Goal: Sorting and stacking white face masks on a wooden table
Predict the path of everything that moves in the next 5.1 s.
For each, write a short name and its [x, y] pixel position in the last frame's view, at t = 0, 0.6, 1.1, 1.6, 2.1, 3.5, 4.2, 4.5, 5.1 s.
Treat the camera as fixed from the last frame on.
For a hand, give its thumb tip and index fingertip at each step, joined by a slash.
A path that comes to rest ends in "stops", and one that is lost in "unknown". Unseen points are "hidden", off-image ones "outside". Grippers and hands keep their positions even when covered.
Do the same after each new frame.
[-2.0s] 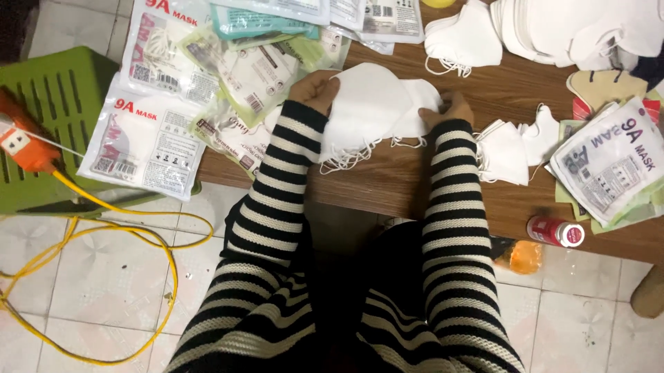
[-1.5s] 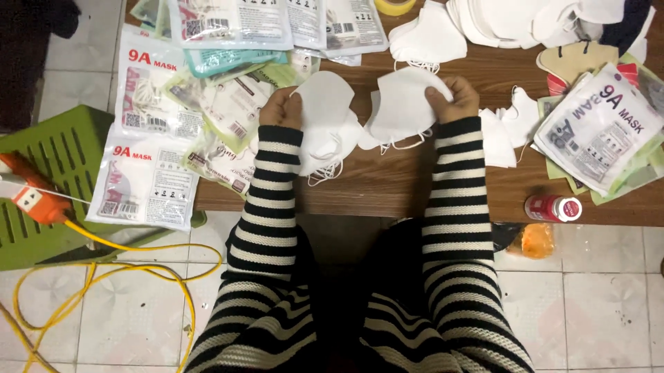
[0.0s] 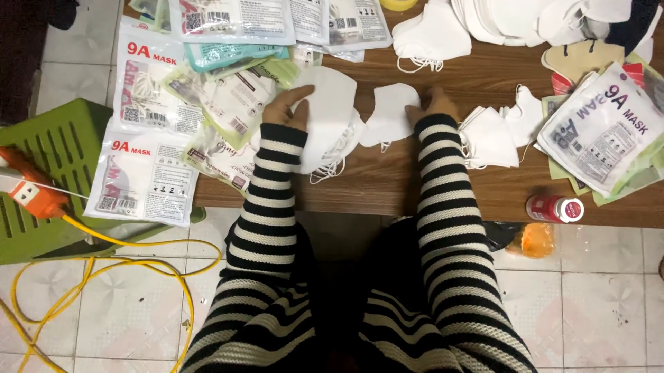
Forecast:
stack of white face masks: [326, 109] [318, 119] [286, 83] [284, 83] [326, 109] [339, 130] [343, 134] [343, 133] [326, 113]
pile of folded white face masks: [342, 143] [327, 140] [306, 136] [333, 113] [345, 100] stops
white face mask: [392, 114] [356, 115] hidden hidden hidden hidden hidden hidden hidden
white face mask: hidden hidden hidden hidden [390, 113] [354, 126] [354, 137] [349, 135] hidden
left hand: [305, 102]/[312, 86] [328, 100]/[324, 93] [261, 80]/[262, 78] [254, 81]/[268, 82] [302, 93]/[308, 98] [330, 107]/[335, 116] [331, 106]/[334, 114] [338, 104]/[337, 121] [299, 104]/[298, 77]
right hand: [409, 107]/[427, 96] [375, 98]/[382, 87] [330, 123]/[329, 114] [333, 140]/[341, 127] [397, 114]/[413, 88] [371, 106]/[376, 94] [368, 109]/[372, 101] [363, 107]/[368, 102] [390, 110]/[414, 83]

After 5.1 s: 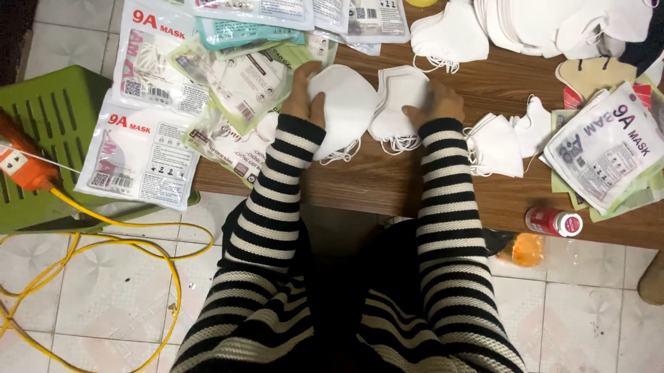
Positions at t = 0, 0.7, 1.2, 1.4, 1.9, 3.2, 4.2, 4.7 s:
stack of white face masks: [343, 107] [338, 100] [342, 111] [359, 116] [353, 116] [340, 105] stops
white face mask: [400, 106] [403, 100] [377, 113] [364, 116] hidden hidden hidden hidden
white face mask: hidden hidden hidden hidden hidden hidden [403, 103] [366, 123]
left hand: [316, 95]/[318, 66] [326, 99]/[331, 85] [345, 94]/[346, 93] [347, 98]/[348, 100] [343, 97]/[347, 99] [315, 90]/[311, 78] [316, 87]/[318, 68] [341, 92]/[336, 84]
right hand: [405, 109]/[432, 83] [419, 94]/[436, 75] [404, 94]/[411, 70] [387, 95]/[394, 74] [382, 91]/[385, 90] [402, 110]/[429, 87] [433, 93]/[436, 86] [385, 104]/[389, 98]

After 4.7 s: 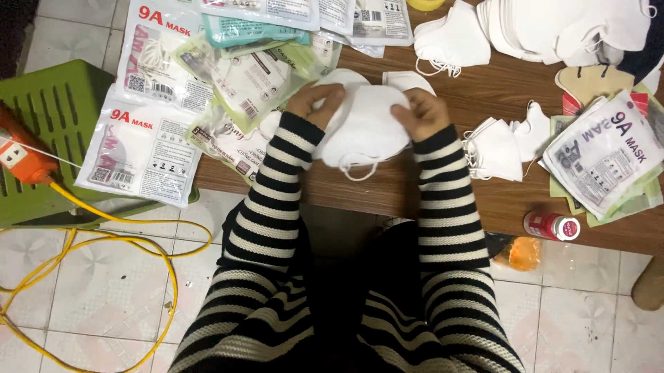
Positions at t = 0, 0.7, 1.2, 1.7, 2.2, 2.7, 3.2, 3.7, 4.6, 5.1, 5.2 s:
stack of white face masks: [338, 106] [345, 104] [337, 100] [341, 112] [353, 114] [350, 110] [340, 106] [346, 120] [360, 112] [361, 117] [363, 116]
white face mask: hidden hidden [401, 105] [372, 117] hidden hidden hidden hidden hidden hidden hidden
white face mask: hidden hidden hidden hidden hidden hidden [404, 105] [373, 123] hidden hidden hidden
left hand: [344, 92]/[340, 85] [323, 84]/[326, 82] [320, 79]/[323, 78] [337, 93]/[336, 90] [341, 93]/[341, 92] [330, 87]/[330, 87] [324, 84]/[324, 81] [344, 98]/[343, 98] [340, 97]/[337, 66] [351, 108]/[345, 93] [351, 110]/[347, 97]
right hand: [388, 106]/[392, 100] [411, 112]/[436, 88] [427, 95]/[435, 88] [393, 101]/[402, 96] [392, 99]/[395, 95] [407, 112]/[435, 86] [428, 98]/[438, 95] [389, 110]/[397, 106] [415, 114]/[442, 90] [422, 115]/[447, 95] [422, 115]/[444, 97]

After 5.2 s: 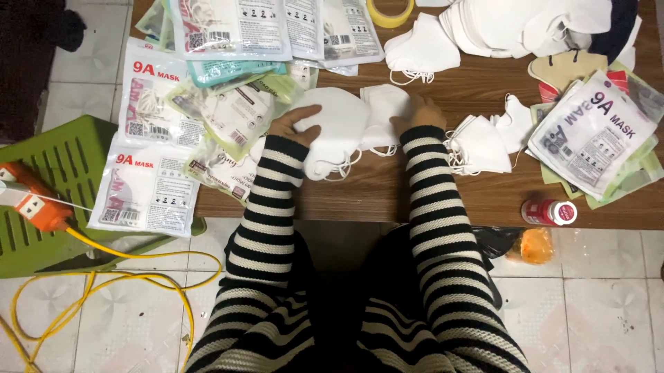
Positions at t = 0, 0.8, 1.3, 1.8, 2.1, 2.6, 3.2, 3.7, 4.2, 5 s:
stack of white face masks: [334, 126] [337, 134] [310, 114] [313, 116] [311, 116] [308, 114] [316, 122] [325, 134] [324, 126] [321, 124]
white face mask: [388, 114] [347, 141] hidden hidden hidden hidden hidden hidden hidden hidden
white face mask: hidden hidden hidden [375, 119] [373, 119] [370, 119] [365, 128] [343, 141] hidden hidden
left hand: [322, 121]/[317, 111] [329, 123]/[326, 122] [299, 104]/[302, 104] [304, 105]/[307, 107] [302, 106]/[304, 106] [301, 106]/[300, 104] [309, 112]/[308, 112] [319, 120]/[319, 122] [313, 115]/[312, 113] [312, 112]/[309, 114]
right hand: [394, 119]/[413, 99] [359, 123]/[366, 117] [391, 120]/[409, 95] [392, 119]/[406, 106] [403, 116]/[409, 110] [394, 113]/[402, 104] [391, 108]/[393, 104] [365, 119]/[369, 120] [387, 108]/[401, 93] [391, 115]/[403, 101]

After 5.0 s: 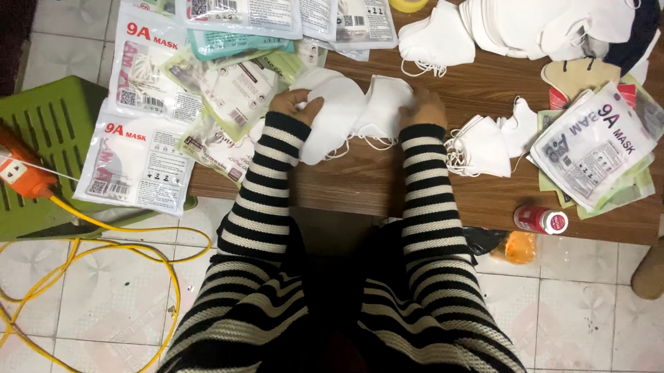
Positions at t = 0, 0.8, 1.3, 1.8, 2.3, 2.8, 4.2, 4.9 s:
stack of white face masks: [332, 110] [342, 125] [330, 111] [331, 110] [326, 109] [329, 116] [333, 112] [330, 110]
white face mask: [387, 107] [350, 131] hidden hidden hidden hidden hidden hidden
white face mask: hidden hidden hidden hidden [385, 106] [357, 121] hidden hidden
white face mask: hidden hidden hidden hidden hidden hidden [393, 103] [395, 118]
left hand: [324, 97]/[319, 98] [337, 106]/[335, 110] [321, 94]/[318, 95] [318, 95]/[316, 96] [322, 91]/[307, 84] [327, 100]/[325, 101] [325, 100]/[320, 97] [321, 96]/[313, 96]
right hand: [403, 106]/[417, 93] [370, 112]/[377, 109] [389, 115]/[419, 90] [392, 114]/[412, 97] [412, 97]/[418, 93] [381, 104]/[387, 103] [403, 102]/[415, 94] [413, 94]/[410, 95]

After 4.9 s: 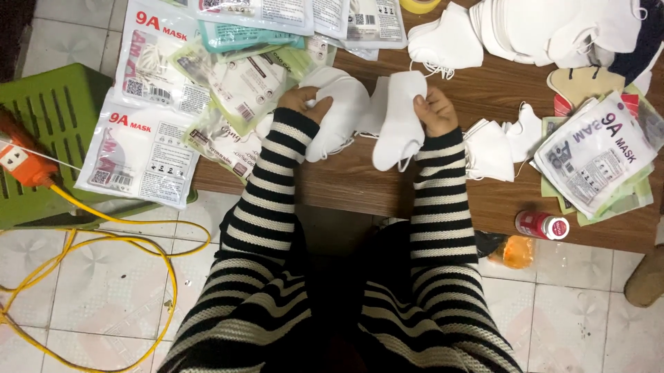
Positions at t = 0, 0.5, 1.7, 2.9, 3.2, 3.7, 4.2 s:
stack of white face masks: [336, 109] [346, 118] [334, 105] [345, 112] [354, 118] [353, 122] [357, 118]
white face mask: [400, 119] [355, 124] hidden hidden hidden hidden hidden
white face mask: hidden hidden hidden [395, 106] [406, 102] [423, 92] [375, 116]
left hand: [328, 95]/[320, 94] [336, 104]/[331, 102] [328, 91]/[321, 91] [336, 99]/[330, 99] [341, 103]/[336, 103] [348, 100]/[347, 94] [352, 95]/[351, 93]
right hand: [420, 96]/[417, 97] [379, 101]/[381, 101] [426, 92]/[441, 75] [400, 114]/[426, 94] [417, 105]/[427, 101] [449, 90]/[460, 77] [390, 109]/[400, 109]

